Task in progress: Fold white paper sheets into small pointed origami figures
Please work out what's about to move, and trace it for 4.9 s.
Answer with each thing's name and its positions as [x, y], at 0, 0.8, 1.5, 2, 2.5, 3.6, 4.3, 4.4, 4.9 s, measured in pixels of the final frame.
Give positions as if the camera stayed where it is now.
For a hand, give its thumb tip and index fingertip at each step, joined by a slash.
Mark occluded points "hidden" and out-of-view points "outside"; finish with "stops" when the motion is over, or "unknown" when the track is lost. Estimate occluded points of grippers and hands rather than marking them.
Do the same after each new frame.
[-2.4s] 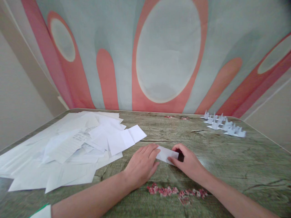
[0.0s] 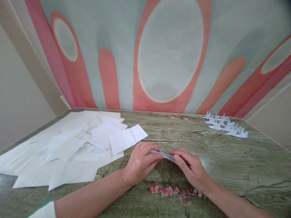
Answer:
left hand: [159, 159]/[164, 158] [158, 163]/[162, 161] [158, 167]/[166, 161] [167, 182]/[166, 162] [158, 153]/[157, 164] [175, 193]/[173, 161] [174, 194]/[173, 161] [174, 194]/[173, 161] [160, 168]/[171, 161]
right hand: [176, 158]/[171, 158] [178, 156]/[175, 151] [181, 155]/[170, 152] [180, 158]/[172, 159] [176, 152]/[178, 158] [175, 154]/[173, 148] [168, 148]/[164, 150] stops

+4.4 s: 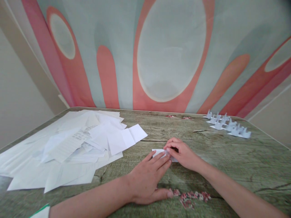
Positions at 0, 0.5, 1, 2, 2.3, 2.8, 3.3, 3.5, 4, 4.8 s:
left hand: [174, 198]/[174, 162] [160, 170]/[171, 162] [161, 167]/[171, 163] [161, 165]/[168, 161] [161, 165]/[167, 162] [160, 165]/[167, 161] [161, 164]/[168, 160] [161, 163]/[167, 160] [157, 161]/[158, 156] [156, 160]/[157, 156]
right hand: [168, 149]/[165, 152] [167, 150]/[165, 152] [166, 151]/[162, 152] [172, 150]/[171, 154] [173, 150]/[174, 156] [173, 149]/[172, 153] [171, 155]/[163, 154] [170, 156]/[163, 156] [170, 155]/[164, 157] [166, 163]/[161, 158]

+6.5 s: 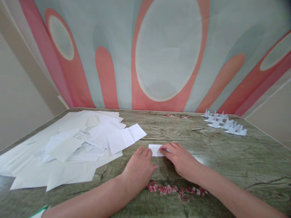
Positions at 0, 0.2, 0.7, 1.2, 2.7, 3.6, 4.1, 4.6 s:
small folded white paper: [158, 150] [158, 150] [159, 149] [160, 150] [163, 150] [166, 143] [166, 144] [168, 141]
left hand: [156, 167]/[152, 159] [156, 166]/[152, 159] [158, 167]/[157, 157] [157, 167]/[154, 159] [152, 160]/[154, 148] [164, 146]/[163, 133] [166, 150]/[167, 136] [164, 146]/[166, 140]
right hand: [170, 157]/[159, 152] [171, 158]/[159, 152] [167, 164]/[158, 156] [176, 159]/[172, 156] [163, 152]/[160, 144] [168, 144]/[165, 147] [167, 145]/[165, 149] [170, 142]/[168, 145]

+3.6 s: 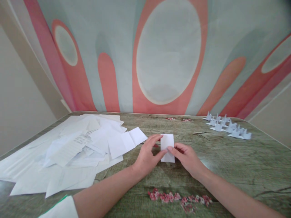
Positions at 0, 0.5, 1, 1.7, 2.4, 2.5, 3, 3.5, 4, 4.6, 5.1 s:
small folded white paper: [167, 148] [167, 148] [170, 146] [170, 148] [168, 148] [168, 149] [169, 153] [166, 157] [166, 157] [166, 155] [165, 152]
left hand: [165, 151]/[164, 137] [168, 155]/[168, 140] [166, 151]/[167, 145] [166, 151]/[169, 145] [162, 147]/[165, 145] [162, 147]/[165, 146] [170, 158]/[170, 145] [171, 160]/[170, 147] [170, 160]/[171, 149] [170, 159]/[171, 148] [162, 155]/[167, 147]
right hand: [169, 148]/[167, 152] [169, 150]/[167, 153] [172, 147]/[169, 149] [171, 147]/[169, 141] [177, 147]/[171, 140] [176, 147]/[171, 140] [174, 150]/[169, 145] [174, 151]/[168, 150] [174, 152]/[171, 151] [174, 150]/[172, 149] [174, 149]/[172, 148]

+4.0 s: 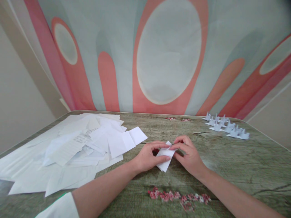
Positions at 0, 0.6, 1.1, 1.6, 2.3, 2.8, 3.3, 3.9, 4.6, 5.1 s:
left hand: [170, 159]/[171, 149] [170, 158]/[171, 148] [162, 154]/[167, 146] [169, 166]/[172, 145] [168, 154]/[166, 150] [169, 161]/[169, 149] [168, 158]/[167, 145] [168, 158]/[167, 143] [168, 157]/[168, 147] [168, 155]/[167, 151]
right hand: [174, 151]/[171, 150] [174, 149]/[171, 148] [174, 149]/[171, 148] [175, 147]/[172, 146] [172, 152]/[168, 150] [174, 150]/[169, 149] [173, 151]/[169, 150] [173, 151]/[168, 149] [172, 152]/[169, 152] [170, 153]/[172, 156]

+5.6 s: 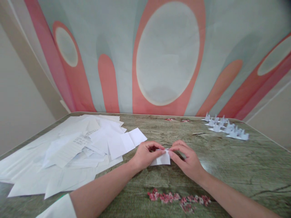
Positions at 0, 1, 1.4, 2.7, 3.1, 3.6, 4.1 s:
small folded white paper: [162, 157] [162, 153] [162, 153] [162, 152] [161, 152] [160, 148] [166, 144]
left hand: [166, 152]/[164, 151] [163, 147]/[162, 150] [163, 148]/[162, 150] [165, 149]/[163, 152] [165, 148]/[162, 152] [162, 145]/[161, 148] [161, 147]/[159, 141]
right hand: [171, 153]/[170, 154] [173, 150]/[171, 157] [170, 154]/[168, 159] [169, 154]/[169, 159] [168, 153]/[173, 161] [174, 150]/[173, 157] [176, 147]/[177, 151]

